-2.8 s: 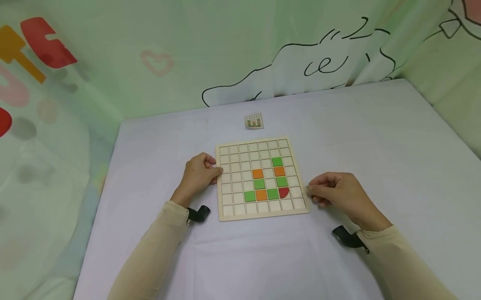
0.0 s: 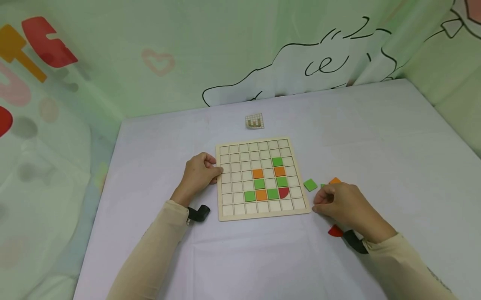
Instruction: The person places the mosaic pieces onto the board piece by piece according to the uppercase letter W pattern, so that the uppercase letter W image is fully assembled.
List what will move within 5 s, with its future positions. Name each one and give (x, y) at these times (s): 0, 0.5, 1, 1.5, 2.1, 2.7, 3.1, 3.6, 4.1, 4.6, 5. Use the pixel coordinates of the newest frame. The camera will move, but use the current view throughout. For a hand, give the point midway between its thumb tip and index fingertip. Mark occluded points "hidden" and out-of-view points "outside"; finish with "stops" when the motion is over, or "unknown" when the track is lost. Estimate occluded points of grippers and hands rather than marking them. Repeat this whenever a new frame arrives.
red quarter-circle tile: (335, 232) (333, 231) (327, 229) (312, 221) (266, 196) (245, 191) (242, 193) (239, 195) stops
right hand: (327, 207) (345, 229) (338, 230) (325, 221) (282, 195) (259, 189) (255, 191) (253, 192) (254, 193) (250, 195) (250, 197)

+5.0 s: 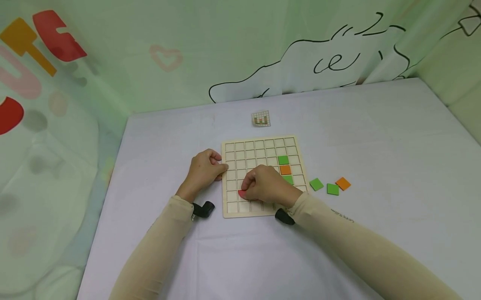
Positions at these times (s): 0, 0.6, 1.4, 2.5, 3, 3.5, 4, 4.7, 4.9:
green square tile: (332, 189) (332, 189) (331, 189) (326, 190) (306, 183) (288, 179) (272, 180) (250, 182) (248, 182)
right hand: (255, 195) (265, 190) (341, 186) (338, 189) (321, 181) (303, 177) (286, 177) (264, 179) (260, 178)

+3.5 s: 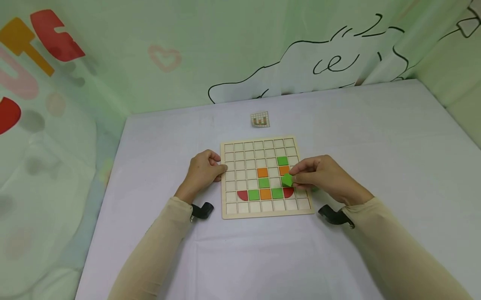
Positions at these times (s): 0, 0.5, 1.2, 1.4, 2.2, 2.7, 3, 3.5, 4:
green square tile: (287, 180) (271, 181) (249, 183) (247, 183) (241, 184) stops
right hand: (302, 178) (286, 178) (263, 179) (259, 179) (255, 180) (255, 180) (255, 179) (315, 168) (357, 183)

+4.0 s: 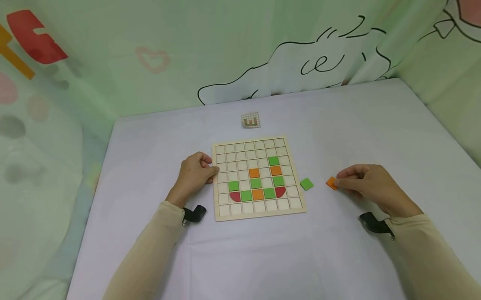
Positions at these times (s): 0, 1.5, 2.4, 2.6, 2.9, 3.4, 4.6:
orange square tile: (332, 182) (286, 168) (263, 167) (260, 169) (255, 169) (248, 171) (234, 173)
right hand: (345, 180) (301, 165) (277, 165) (274, 165) (269, 166) (261, 168) (246, 169)

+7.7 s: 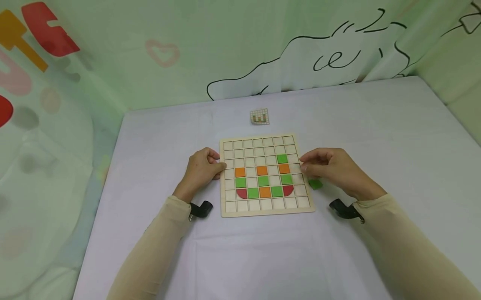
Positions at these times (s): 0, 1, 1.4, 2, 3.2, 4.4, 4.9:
green square tile: (315, 183) (315, 183) (315, 184) (314, 185) (276, 164) (244, 162) (242, 161)
right hand: (311, 165) (325, 184) (325, 186) (326, 183) (289, 161) (256, 157) (254, 157)

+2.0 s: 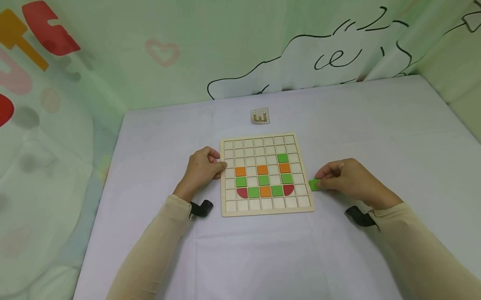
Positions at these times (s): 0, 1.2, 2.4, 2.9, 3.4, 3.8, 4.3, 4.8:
green square tile: (315, 184) (277, 163) (244, 161) (242, 161) stops
right hand: (326, 183) (290, 160) (257, 156) (254, 156) stops

